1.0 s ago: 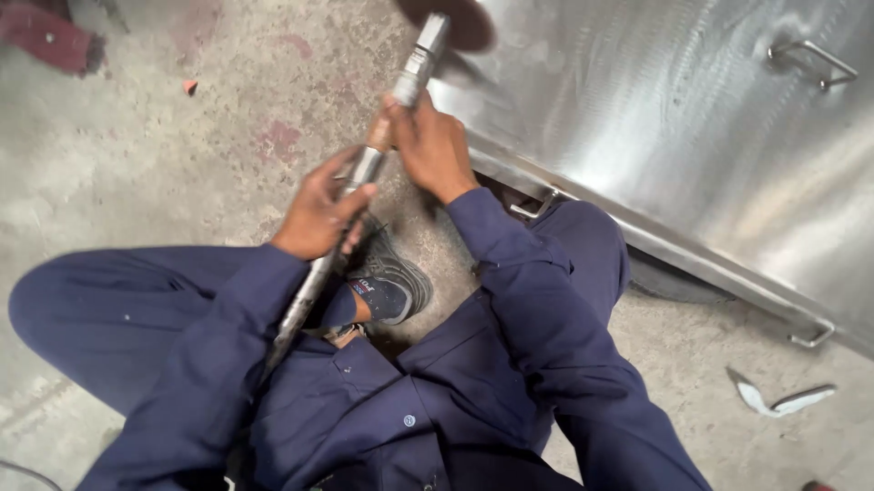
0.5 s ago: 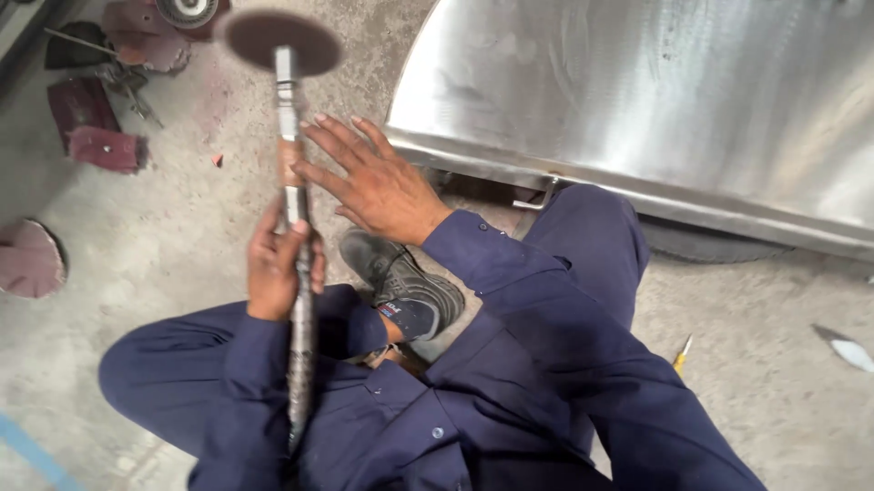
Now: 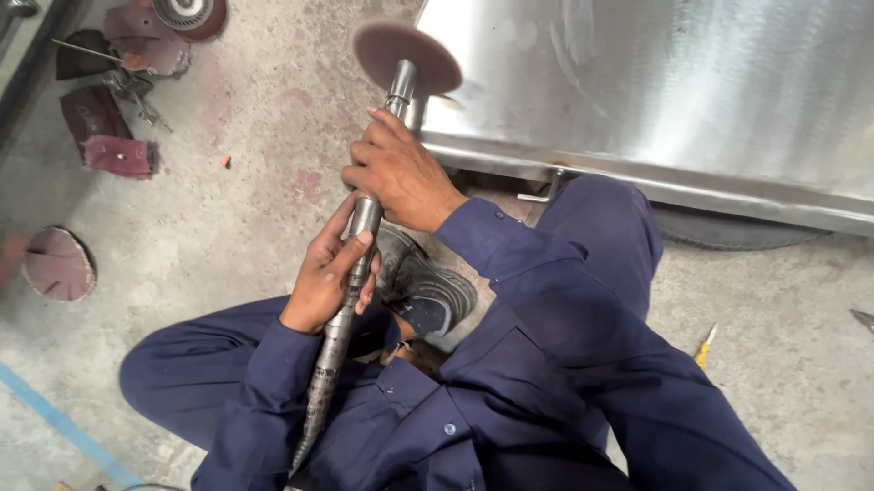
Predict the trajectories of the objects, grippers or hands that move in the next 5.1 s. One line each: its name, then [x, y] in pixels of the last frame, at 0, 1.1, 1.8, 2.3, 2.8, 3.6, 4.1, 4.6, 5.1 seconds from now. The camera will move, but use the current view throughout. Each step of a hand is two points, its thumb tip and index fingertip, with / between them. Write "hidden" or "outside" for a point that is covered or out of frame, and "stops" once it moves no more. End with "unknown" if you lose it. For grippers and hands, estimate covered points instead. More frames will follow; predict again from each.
flexible-shaft grinder with sanding disc: [376, 181] [398, 161] [432, 72] [457, 114] [384, 137] [393, 180] stops
left hand: [366, 231]/[355, 189] [392, 207]/[384, 160] [450, 105]/[439, 65] [462, 146]/[443, 97] [407, 174]/[385, 138] [404, 219]/[385, 173] stops
right hand: [361, 185]/[354, 181] [411, 173]/[374, 148] [461, 97]/[432, 72] [442, 128]/[419, 99] [396, 138]/[375, 128] [384, 172]/[375, 162] stops

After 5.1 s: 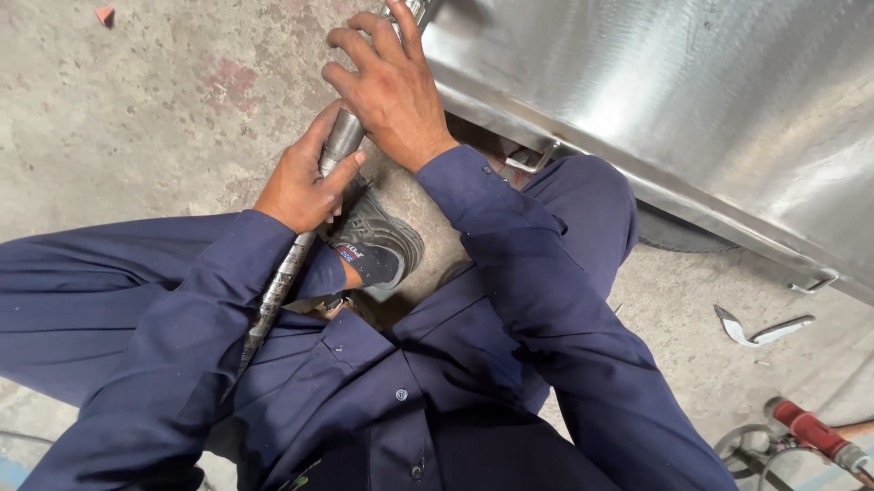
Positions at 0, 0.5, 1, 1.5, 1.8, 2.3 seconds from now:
flexible-shaft grinder with sanding disc: [358, 106] [350, 117] [353, 115] [353, 114] [353, 116] [331, 119]
left hand: [361, 163]/[344, 99] [354, 170]/[336, 107] [359, 168]/[338, 107] [357, 170]/[338, 108] [357, 169]/[339, 109] [340, 174]/[318, 112]
right hand: [344, 85]/[333, 72] [337, 97]/[327, 83] [338, 89]/[333, 80] [336, 95]/[330, 85] [335, 95]/[327, 84] [323, 97]/[308, 84]

